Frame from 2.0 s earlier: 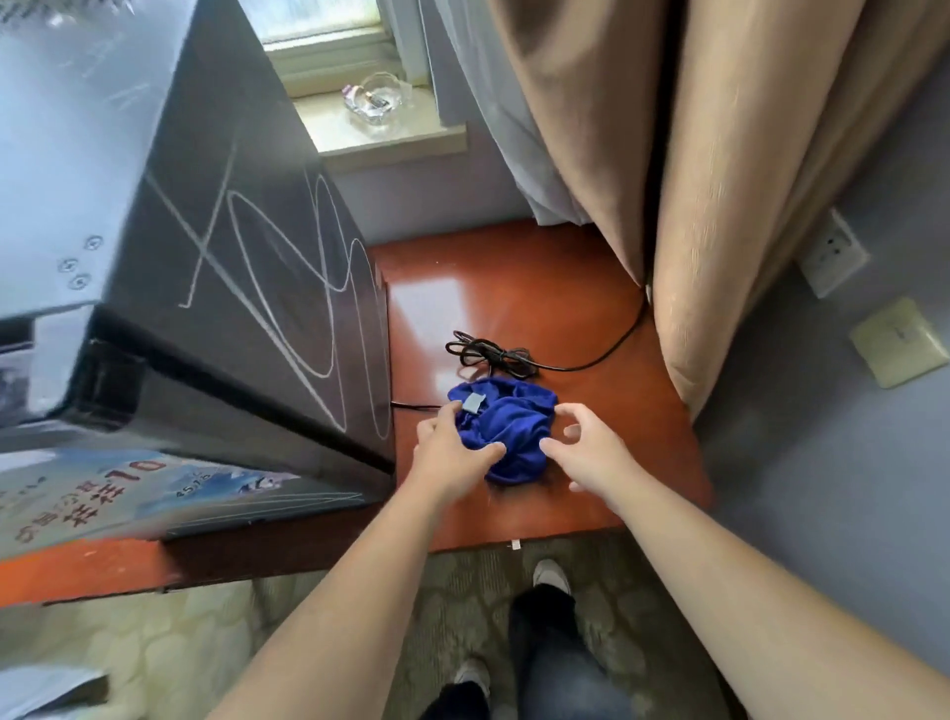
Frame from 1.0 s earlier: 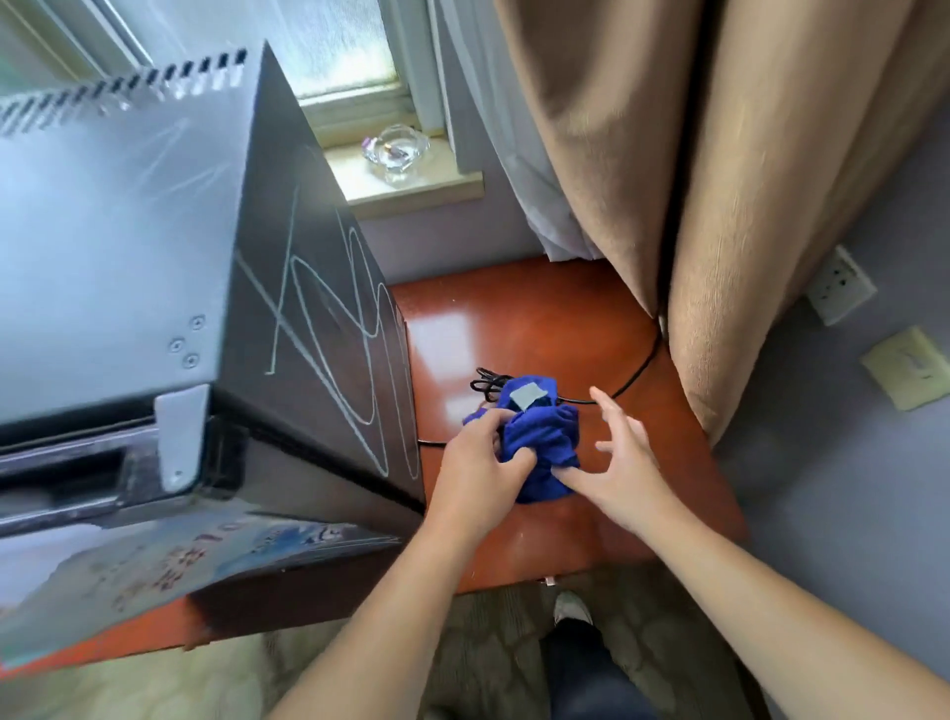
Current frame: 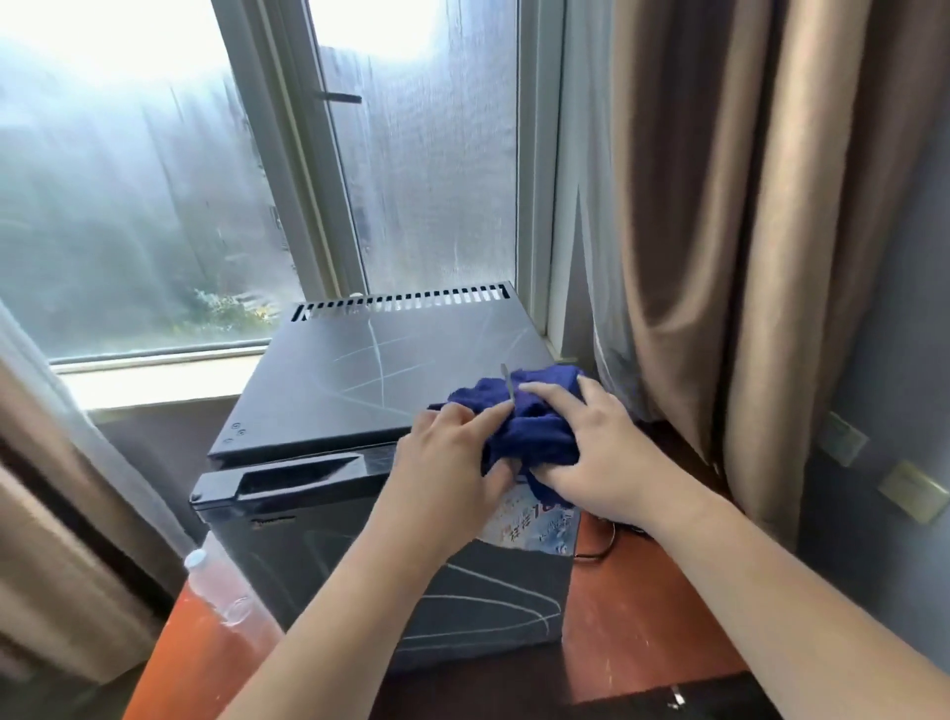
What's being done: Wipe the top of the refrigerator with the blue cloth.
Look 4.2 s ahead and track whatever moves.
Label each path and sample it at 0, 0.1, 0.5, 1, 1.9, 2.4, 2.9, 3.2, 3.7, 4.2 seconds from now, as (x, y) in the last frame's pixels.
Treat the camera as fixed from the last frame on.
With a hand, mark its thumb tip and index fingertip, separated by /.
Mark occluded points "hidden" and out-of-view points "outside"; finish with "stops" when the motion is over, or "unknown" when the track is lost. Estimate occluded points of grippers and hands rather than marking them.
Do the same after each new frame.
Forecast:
blue cloth: (522, 423) (523, 420) (509, 397) (523, 396) (492, 387) (385, 398) (368, 433) (330, 416) (300, 436) (347, 397)
left hand: (516, 450)/(512, 390) (506, 440)/(501, 391) (478, 384)/(486, 345) (499, 383)/(496, 379) (449, 376)/(455, 377) (333, 386)/(343, 387) (310, 422)/(325, 429) (274, 413)/(288, 402) (241, 437)/(253, 429) (290, 388)/(305, 388)
right hand: (534, 463)/(520, 390) (524, 454)/(510, 389) (498, 392)/(490, 361) (518, 392)/(518, 373) (471, 384)/(475, 367) (356, 393)/(364, 372) (335, 437)/(339, 403) (297, 409)/(306, 389) (265, 433)/(278, 415) (316, 393)/(335, 382)

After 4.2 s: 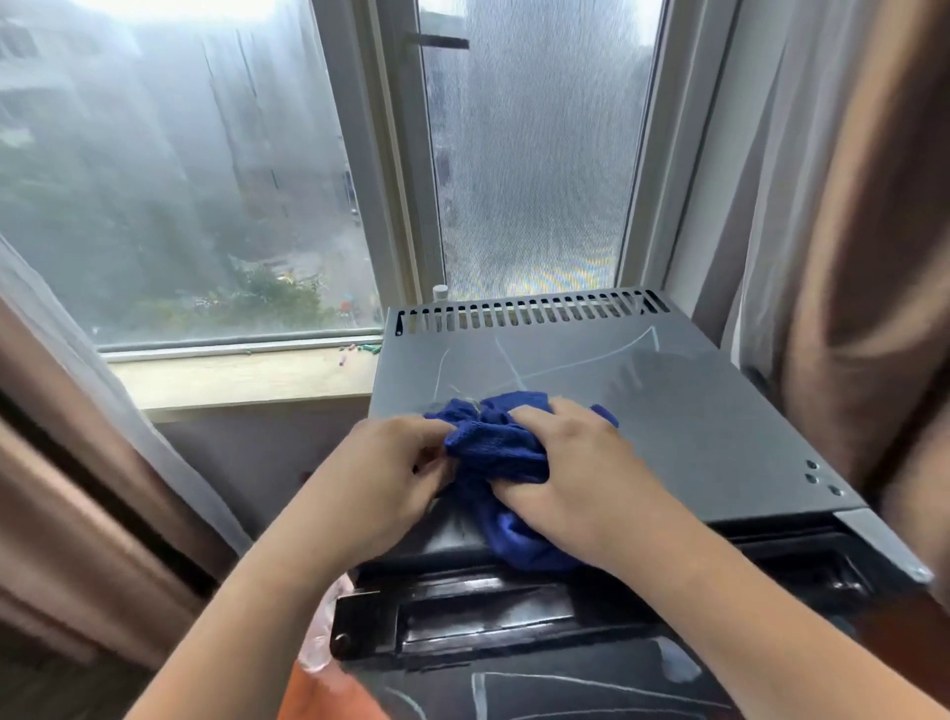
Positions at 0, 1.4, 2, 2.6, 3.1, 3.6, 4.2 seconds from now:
blue cloth: (499, 457) (427, 382) (458, 403) (471, 367) (427, 315) (482, 371) (546, 362)
left hand: (446, 462)/(468, 463) (398, 395)/(415, 379) (418, 412)/(446, 409) (428, 368)/(442, 377) (390, 314)/(401, 323) (440, 370)/(432, 376) (505, 353)/(509, 362)
right hand: (489, 476)/(511, 457) (420, 388)/(429, 364) (448, 415)/(464, 391) (465, 378)/(481, 366) (425, 317)/(435, 309) (473, 382)/(495, 375) (537, 367)/(544, 339)

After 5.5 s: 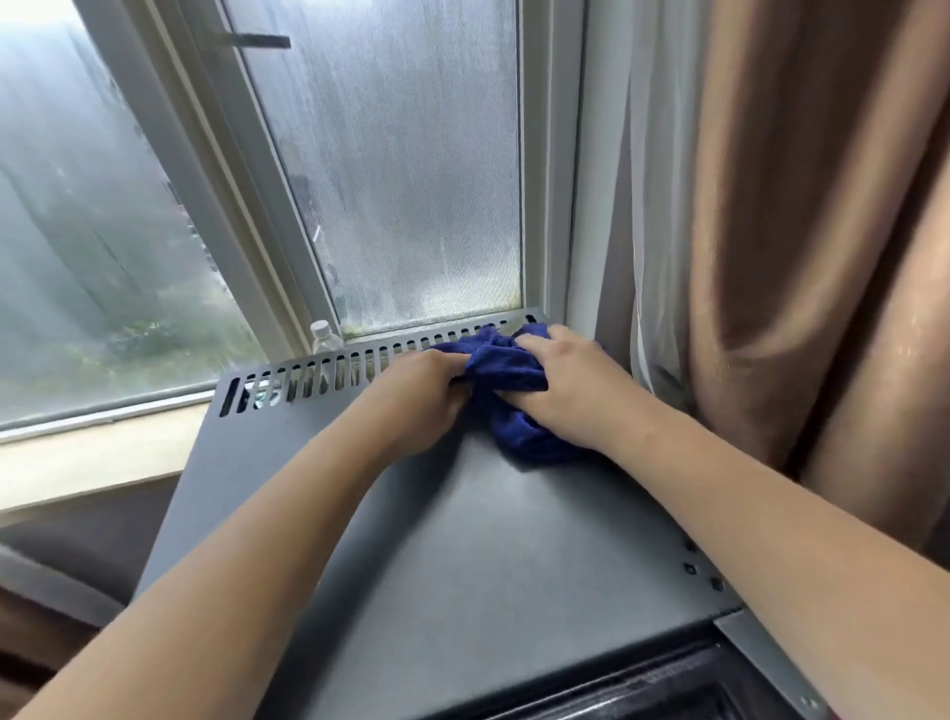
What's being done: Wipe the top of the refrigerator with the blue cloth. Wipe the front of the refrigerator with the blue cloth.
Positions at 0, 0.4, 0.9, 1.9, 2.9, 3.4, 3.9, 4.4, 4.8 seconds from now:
blue cloth: (502, 382) (580, 461) (525, 323) (449, 353) (426, 427) (384, 685) outside outside outside
left hand: (462, 379)/(480, 383) (516, 447)/(520, 457) (476, 318)/(488, 333) (404, 367)/(413, 374) (379, 448)/(399, 447) (310, 697)/(337, 708) outside outside outside
right hand: (494, 386)/(508, 369) (561, 477)/(578, 449) (520, 317)/(529, 318) (444, 355)/(446, 339) (420, 439)/(420, 397) outside/(384, 669) outside outside/(639, 712) outside

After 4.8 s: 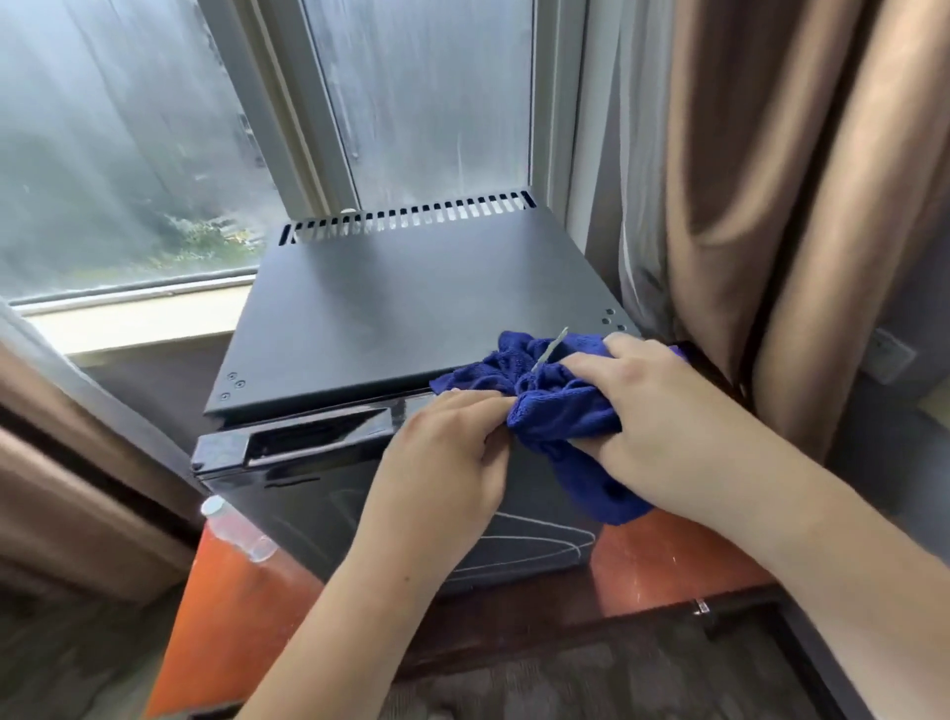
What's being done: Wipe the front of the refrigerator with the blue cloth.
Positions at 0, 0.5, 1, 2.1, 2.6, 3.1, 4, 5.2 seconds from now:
blue cloth: (558, 410) (342, 457) (441, 558) (332, 575) (274, 555) (330, 553) (530, 553) (601, 550)
left hand: (497, 435)/(516, 445) (331, 511)/(340, 469) (425, 613)/(422, 555) (314, 578)/(311, 555) (244, 541)/(238, 534) (293, 533)/(289, 531) (543, 607)/(523, 530) (616, 582)/(577, 527)
right hand: (570, 425)/(558, 392) (373, 519)/(351, 451) (461, 611)/(438, 557) (320, 577)/(333, 539) (244, 547)/(287, 519) (319, 549)/(344, 519) (550, 525)/(549, 522) (615, 533)/(604, 530)

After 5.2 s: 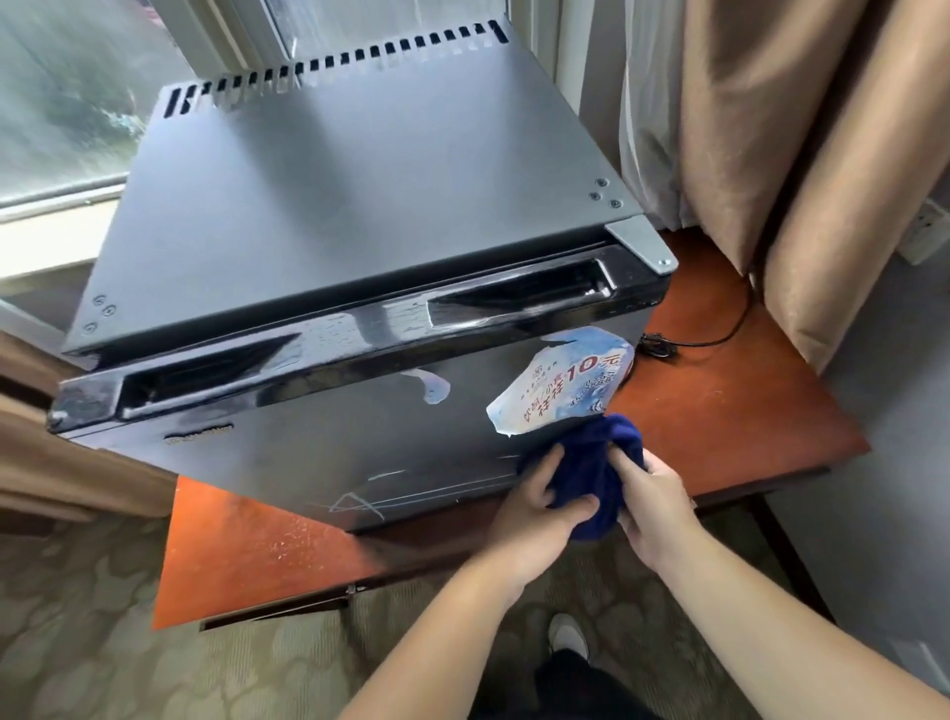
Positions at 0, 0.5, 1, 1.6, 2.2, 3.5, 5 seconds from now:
blue cloth: (588, 468) (340, 527) (286, 539) (341, 545) (326, 558) (373, 529) (461, 505)
left hand: (603, 504)/(562, 444) (326, 558)/(300, 507) (272, 565)/(252, 510) (315, 560)/(325, 521) (334, 543)/(340, 530) (368, 519)/(384, 508) (454, 488)/(455, 485)
right hand: (604, 447)/(593, 445) (351, 501)/(354, 501) (302, 516)/(310, 517) (358, 555)/(351, 532) (351, 596)/(344, 540) (394, 545)/(414, 525) (522, 536)/(514, 532)

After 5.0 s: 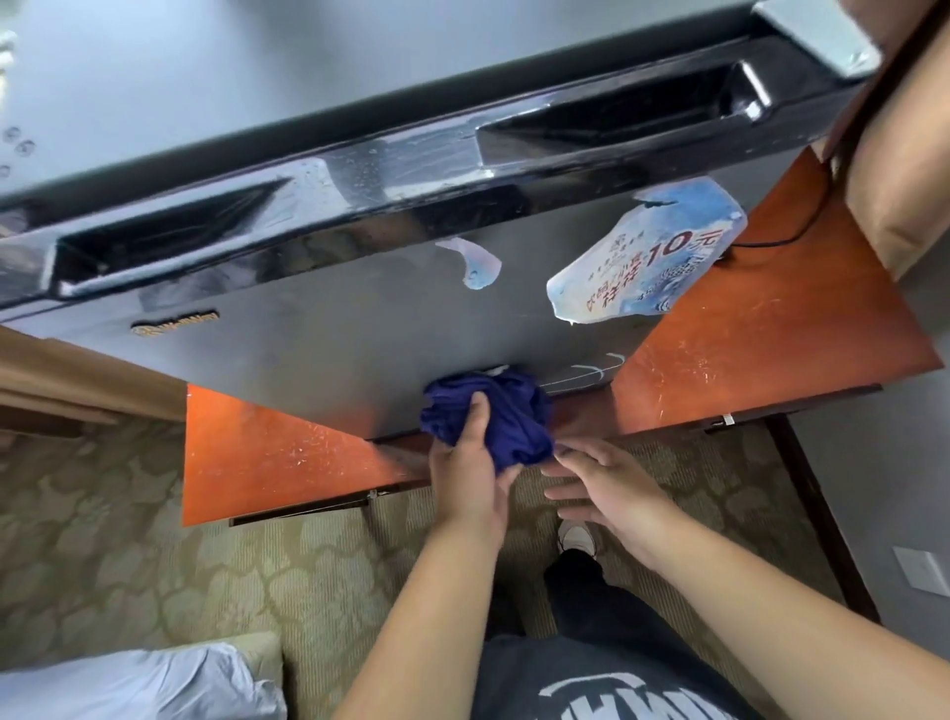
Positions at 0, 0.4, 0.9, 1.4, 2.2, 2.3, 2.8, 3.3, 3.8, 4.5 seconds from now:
blue cloth: (493, 416) (478, 422) (524, 382) (535, 356) (552, 400) (549, 391) (613, 393) (656, 375) (571, 403) (553, 415)
left hand: (486, 397)/(486, 394) (483, 401)/(486, 400) (520, 369)/(518, 366) (544, 345)/(526, 341) (560, 389)/(556, 385) (557, 383)/(549, 377) (617, 384)/(608, 383) (647, 369)/(638, 374) (555, 398)/(551, 400) (536, 404)/(531, 410)
right hand: (558, 449)/(548, 445) (504, 436)/(509, 428) (560, 398)/(564, 381) (591, 397)/(580, 356) (574, 422)/(568, 409) (579, 414)/(576, 404) (636, 407)/(624, 405) (667, 392)/(665, 399) (587, 408)/(595, 412) (566, 437)/(565, 420)

